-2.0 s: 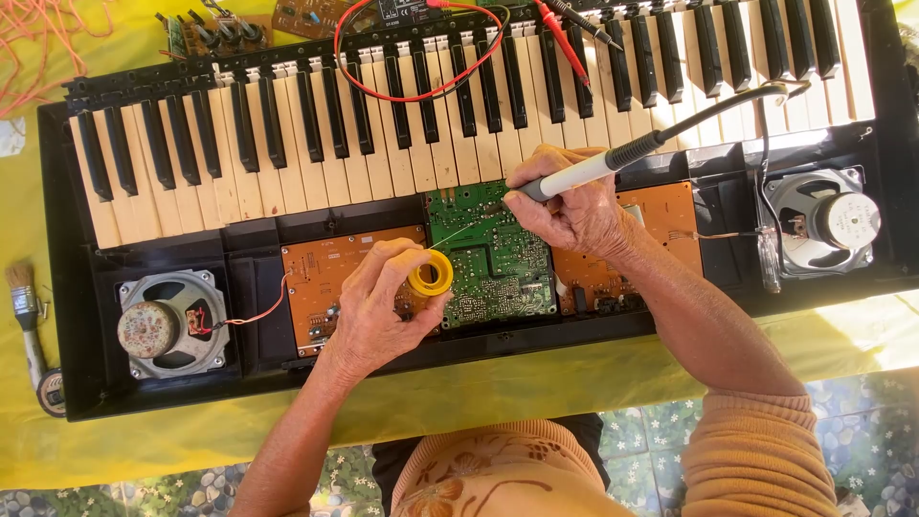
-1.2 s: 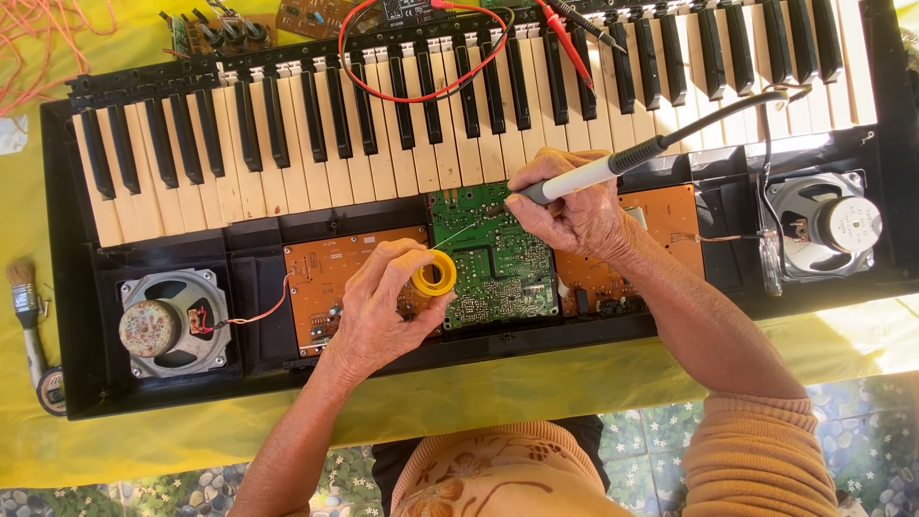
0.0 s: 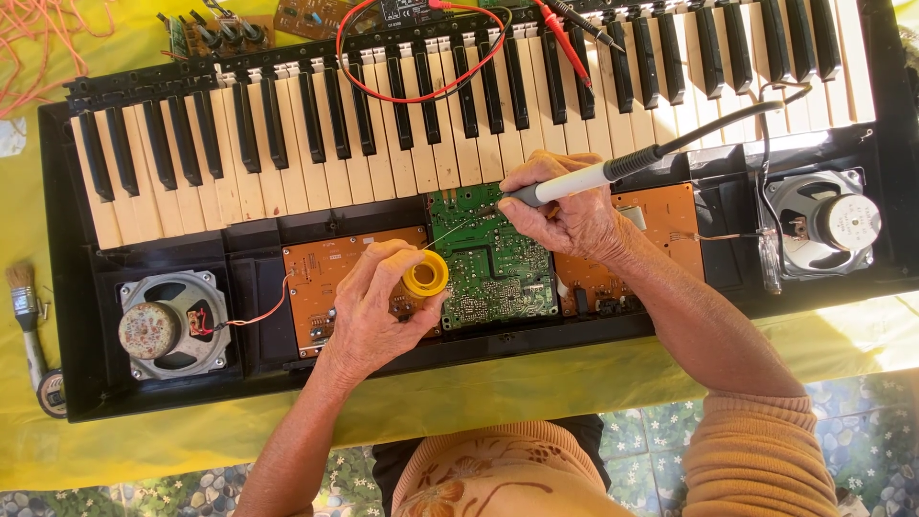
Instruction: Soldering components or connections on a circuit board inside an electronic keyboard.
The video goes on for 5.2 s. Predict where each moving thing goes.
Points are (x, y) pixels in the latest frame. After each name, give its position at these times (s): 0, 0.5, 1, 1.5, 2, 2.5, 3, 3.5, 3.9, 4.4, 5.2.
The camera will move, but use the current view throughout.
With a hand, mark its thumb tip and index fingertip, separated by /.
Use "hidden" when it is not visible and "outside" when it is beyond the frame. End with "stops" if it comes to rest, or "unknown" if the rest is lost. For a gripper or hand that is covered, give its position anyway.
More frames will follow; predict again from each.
white and grey soldering iron: (572, 182) (574, 181) (571, 185) (572, 182) (569, 188) (565, 192) (564, 193) (566, 194) (567, 193) (564, 198) (559, 200)
left hand: (441, 285)/(426, 257) (442, 289)/(427, 258) (440, 288)/(427, 261) (444, 288)/(431, 260) (436, 287)/(425, 260) (432, 286)/(418, 258) (432, 283)/(414, 254) (432, 286)/(418, 259) (434, 291)/(422, 264) (429, 288)/(412, 259) (423, 284)/(405, 259)
right hand: (503, 197)/(503, 188) (508, 198)/(509, 191) (505, 201)/(507, 193) (507, 200)/(509, 194) (504, 204)/(504, 197) (499, 206)/(498, 197) (495, 204)/(495, 193) (495, 206)/(496, 193) (497, 207)/(498, 196) (493, 207)/(493, 196) (487, 211)/(488, 195)

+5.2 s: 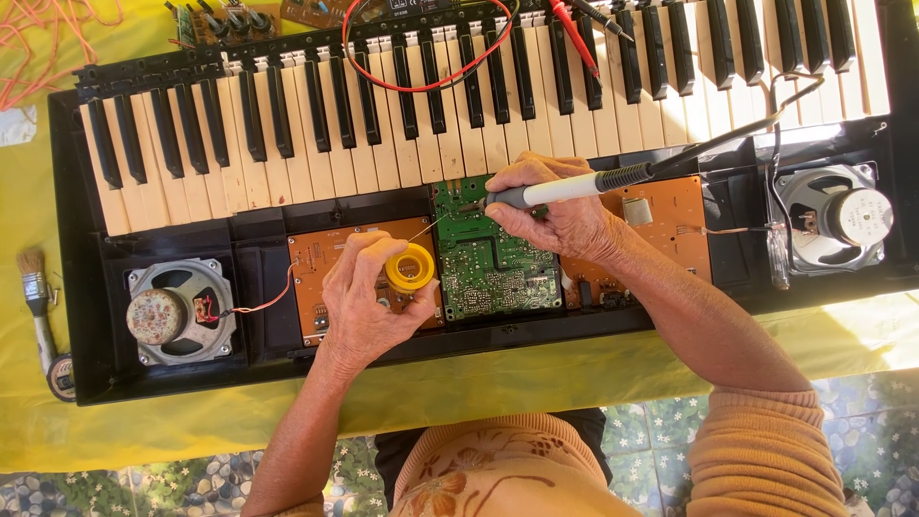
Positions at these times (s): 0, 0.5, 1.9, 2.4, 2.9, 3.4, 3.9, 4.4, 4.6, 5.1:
white and grey soldering iron: (561, 190) (555, 194) (558, 195) (550, 198) (590, 171) (602, 182) (619, 180) (610, 184) (606, 187) (618, 192)
yellow solder wire spool: (409, 267) (402, 273) (401, 271) (397, 271) (408, 283) (460, 289) (465, 287) (457, 287) stops
left hand: (424, 273)/(406, 247) (417, 279)/(399, 252) (418, 275)/(397, 252) (415, 274)/(393, 252) (422, 287)/(405, 265) (474, 297)/(460, 279) (485, 295)/(464, 279) (479, 297)/(454, 279) stops
right hand: (489, 200)/(490, 184) (483, 205)/(484, 190) (481, 205)/(486, 186) (475, 211)/(478, 189) (504, 195)/(506, 181) (528, 201)/(532, 192) (544, 201)/(548, 190) (539, 204)/(544, 192) (536, 202)/(539, 195) (564, 213)/(555, 233)

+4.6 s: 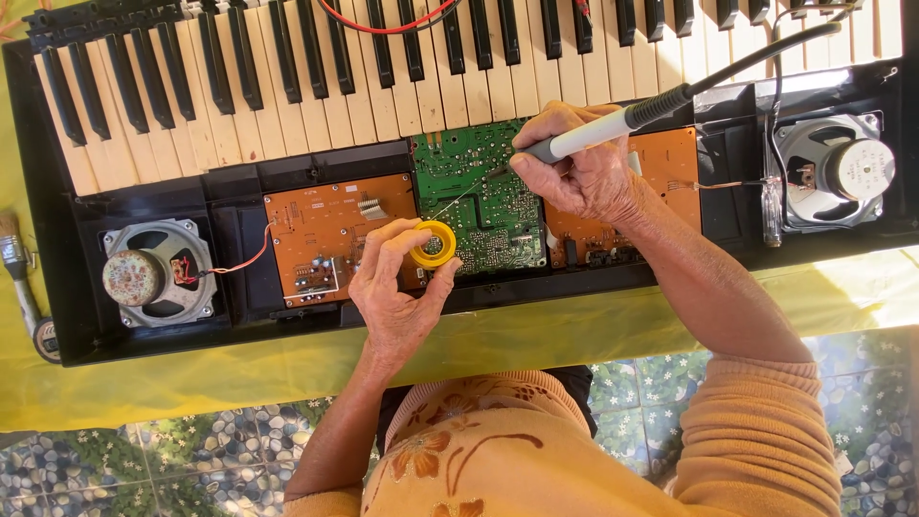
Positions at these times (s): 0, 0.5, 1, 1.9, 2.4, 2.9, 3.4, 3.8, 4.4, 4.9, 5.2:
white and grey soldering iron: (589, 135) (599, 139) (608, 139) (585, 153) (582, 156) (625, 141) (610, 145) (604, 162) (588, 167) stops
right hand: (515, 152)/(519, 145) (542, 162)/(534, 185) (521, 156)/(526, 143) (506, 159)/(509, 147) (502, 164)/(506, 149) (553, 152)/(549, 142) (549, 156)/(550, 134) (527, 167)/(519, 157) (501, 173)/(505, 155) stops

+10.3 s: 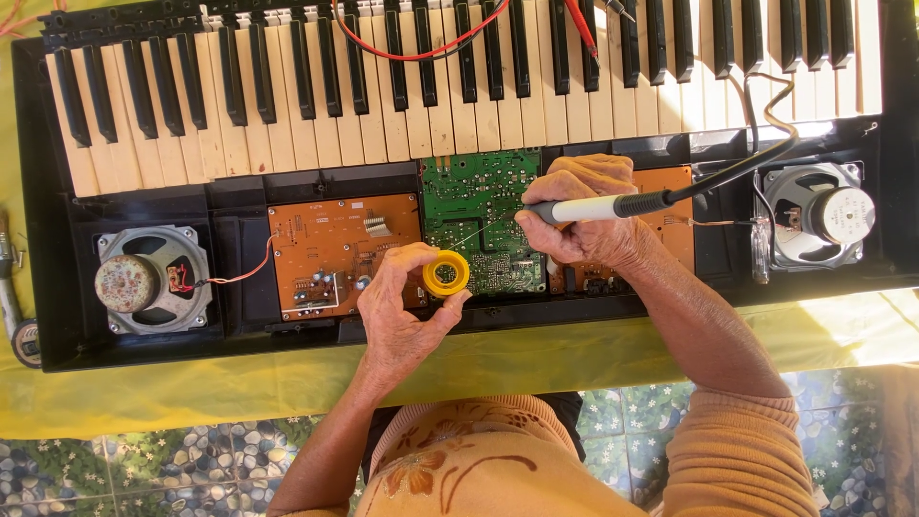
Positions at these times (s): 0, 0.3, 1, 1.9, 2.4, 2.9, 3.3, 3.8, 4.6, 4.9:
white and grey soldering iron: (584, 208) (584, 206) (589, 201) (598, 192) (591, 190) (588, 197) (588, 200) stops

